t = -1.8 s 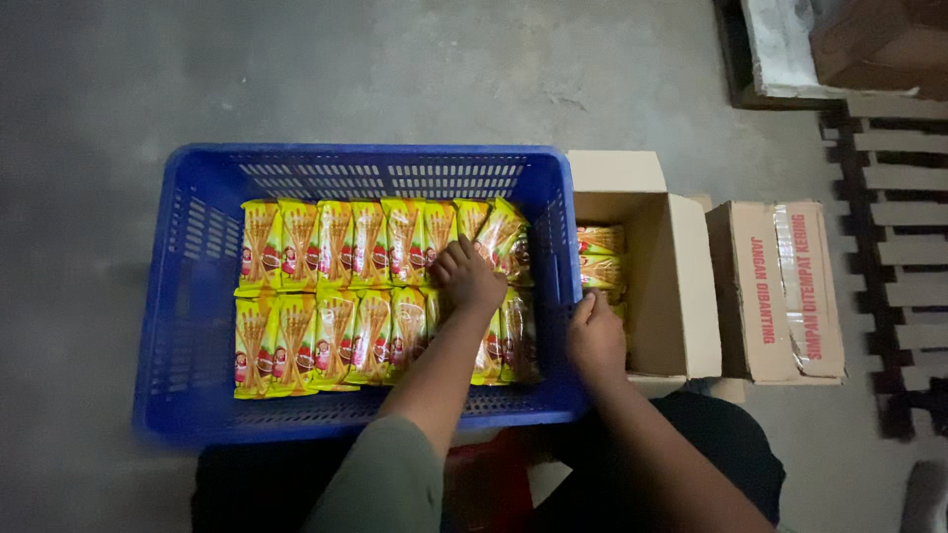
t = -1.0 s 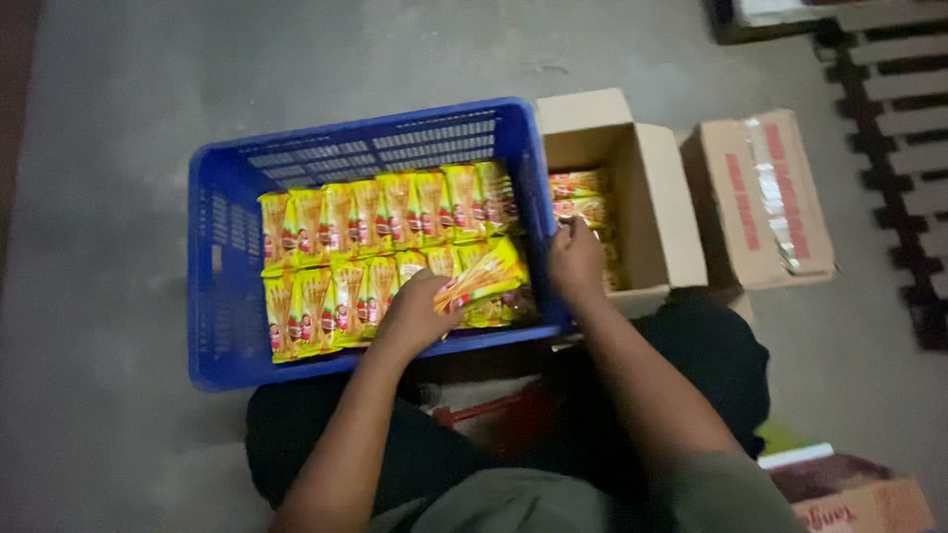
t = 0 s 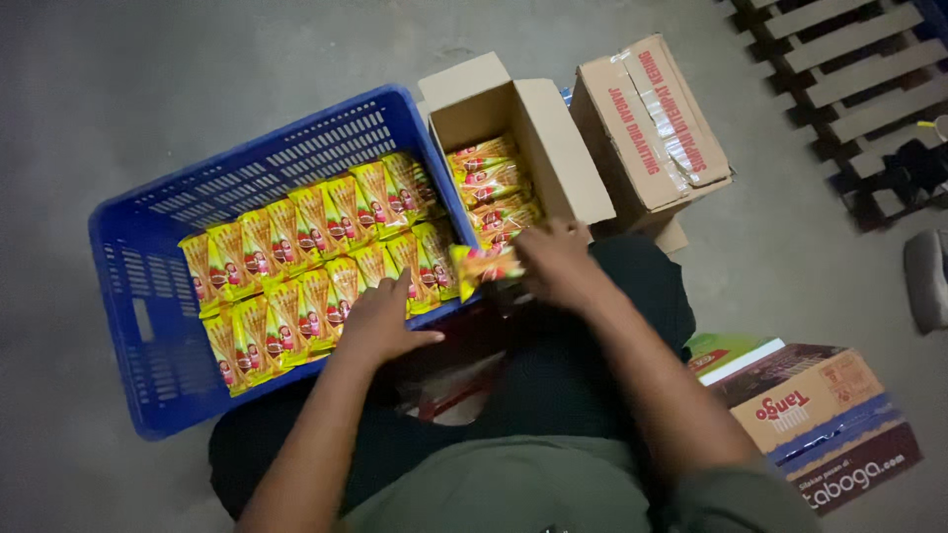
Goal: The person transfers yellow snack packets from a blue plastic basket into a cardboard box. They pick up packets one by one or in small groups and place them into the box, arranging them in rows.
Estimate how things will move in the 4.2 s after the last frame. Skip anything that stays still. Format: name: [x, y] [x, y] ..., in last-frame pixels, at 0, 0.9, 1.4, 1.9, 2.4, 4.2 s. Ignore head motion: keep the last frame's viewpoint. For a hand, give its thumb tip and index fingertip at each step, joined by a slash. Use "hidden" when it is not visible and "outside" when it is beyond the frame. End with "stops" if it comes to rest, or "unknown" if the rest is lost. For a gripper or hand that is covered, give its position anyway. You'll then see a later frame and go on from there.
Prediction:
yellow snack packet: [490, 266] [491, 195] [489, 199] [494, 206] [488, 203] hidden
yellow snack packet: [224, 354] [224, 354] [224, 354] [224, 354] [224, 354] [440, 234]
left hand: [438, 343]/[404, 273] [423, 332]/[422, 303] [427, 326]/[419, 305] [429, 330]/[419, 306] [421, 332]/[418, 311] [442, 250]/[435, 246]
right hand: [531, 285]/[521, 255] [506, 213]/[502, 193] [488, 213]/[513, 199] [473, 211]/[520, 197] [468, 219]/[516, 191] [760, 340]/[755, 343]

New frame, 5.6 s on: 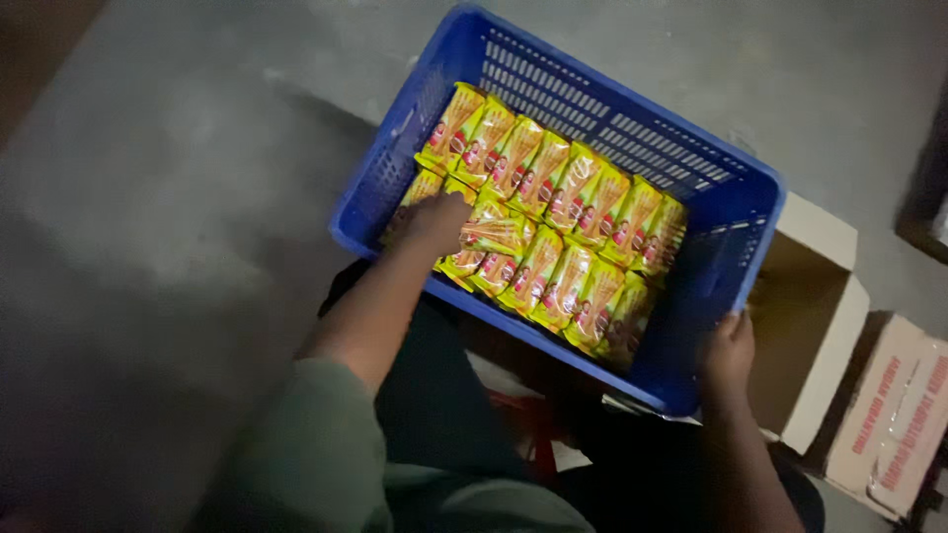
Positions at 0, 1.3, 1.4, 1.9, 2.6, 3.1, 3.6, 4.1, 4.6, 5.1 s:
yellow snack packet: [489, 234] [692, 409] [749, 406] [752, 348] [687, 339] [701, 345] [684, 340] [691, 337] [735, 345] hidden
left hand: [456, 243]/[462, 220] [656, 432]/[692, 367] [647, 424]/[672, 350] [614, 398]/[639, 362] [600, 390]/[619, 363] [600, 388]/[619, 361] [603, 390]/[626, 363] [596, 385]/[616, 361] [597, 390]/[596, 362] [610, 394]/[605, 364]
right hand: [736, 310]/[741, 304] [711, 447]/[722, 419] [761, 443]/[773, 419] [758, 380]/[763, 365] [701, 357]/[701, 354] [680, 350]/[681, 333] [683, 351]/[687, 351] [703, 359]/[704, 362] [758, 334]/[761, 321] [716, 329]/[738, 310]

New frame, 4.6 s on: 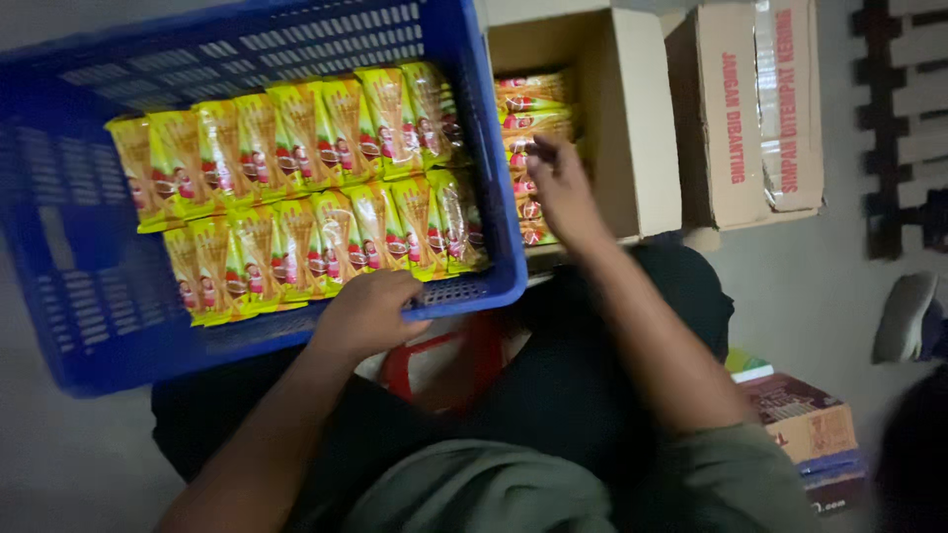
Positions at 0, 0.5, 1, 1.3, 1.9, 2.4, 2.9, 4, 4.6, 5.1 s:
yellow snack packet: [213, 266] [213, 266] [213, 266] [213, 266] [217, 251] [183, 264] [418, 324] [553, 206] [538, 213] [537, 215]
left hand: [429, 328]/[415, 302] [436, 327]/[416, 302] [233, 258]/[222, 229] [219, 267]/[186, 250] [211, 278]/[207, 268] [185, 310]/[163, 292] [389, 362]/[390, 320] [436, 344]/[430, 311] [436, 334]/[423, 309] [435, 333]/[427, 306]
right hand: [533, 159]/[536, 139] [505, 179]/[513, 142] [502, 188]/[487, 163] [491, 191]/[482, 150] [493, 187]/[482, 159] [500, 177]/[495, 149] [457, 353]/[414, 292] [595, 217]/[591, 194] [553, 235]/[552, 214] [543, 239]/[555, 225]

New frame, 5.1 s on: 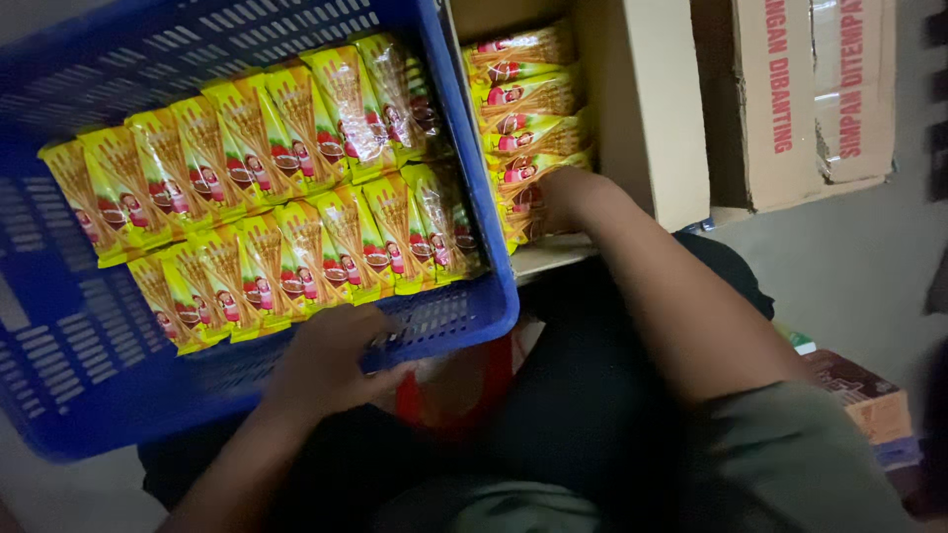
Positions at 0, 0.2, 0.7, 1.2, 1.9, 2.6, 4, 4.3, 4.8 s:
left hand: [407, 368]/[396, 336] [407, 367]/[394, 335] [405, 368]/[390, 333] [406, 368]/[391, 332] [408, 366]/[392, 334] [409, 367]/[387, 333] [328, 354]/[323, 351] [187, 282]/[152, 264] [115, 203]/[89, 196]
right hand: [533, 232]/[548, 211] [528, 230]/[544, 213] [521, 229]/[511, 231] [549, 215]/[545, 205] [513, 231]/[505, 226] [522, 241]/[501, 137] [510, 138]/[506, 136] [502, 157]/[489, 147] [530, 140]/[531, 127]

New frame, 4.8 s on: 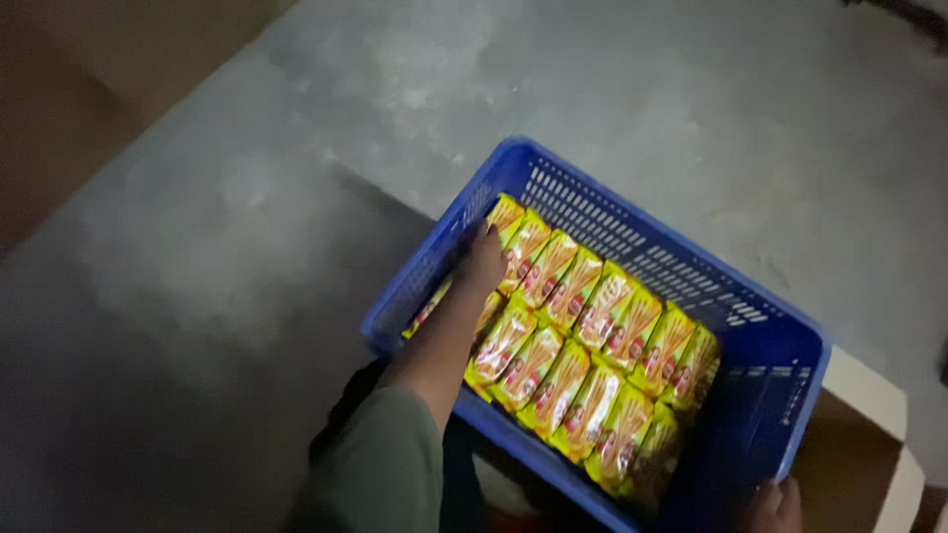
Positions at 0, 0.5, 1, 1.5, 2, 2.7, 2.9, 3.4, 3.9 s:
yellow snack packet: [499, 222] [499, 220] [503, 231] [648, 510] outside [865, 516] [845, 464] [784, 420] [783, 418]
left hand: [504, 251]/[496, 234] [497, 242]/[482, 223] [494, 255]/[492, 243] [599, 505]/[621, 472] outside outside/[660, 522] outside/[656, 522] outside/[650, 518] outside/[645, 517]
right hand: [772, 483]/[766, 471] [767, 483]/[769, 466] [764, 470]/[768, 454] [750, 525]/[782, 495] outside outside [848, 492]/[862, 481] [775, 445]/[807, 420] [751, 403]/[810, 433]

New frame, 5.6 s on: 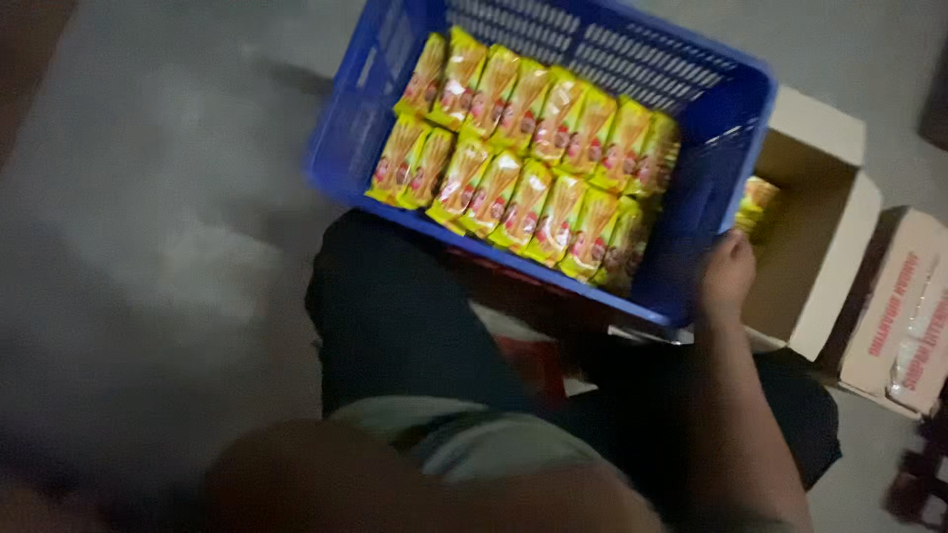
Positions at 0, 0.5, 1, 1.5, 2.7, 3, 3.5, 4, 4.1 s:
yellow snack packet: [459, 77] [459, 77] [459, 77] [460, 59] [444, 46] [547, 134] [649, 304] [729, 291] [748, 287]
right hand: [731, 230]/[716, 240] [732, 230]/[714, 249] [732, 227]/[713, 249] [730, 237]/[713, 256] [727, 233]/[713, 236] [713, 225]/[715, 220] [670, 346]/[691, 286] [739, 345]/[767, 315] [759, 340]/[792, 316]

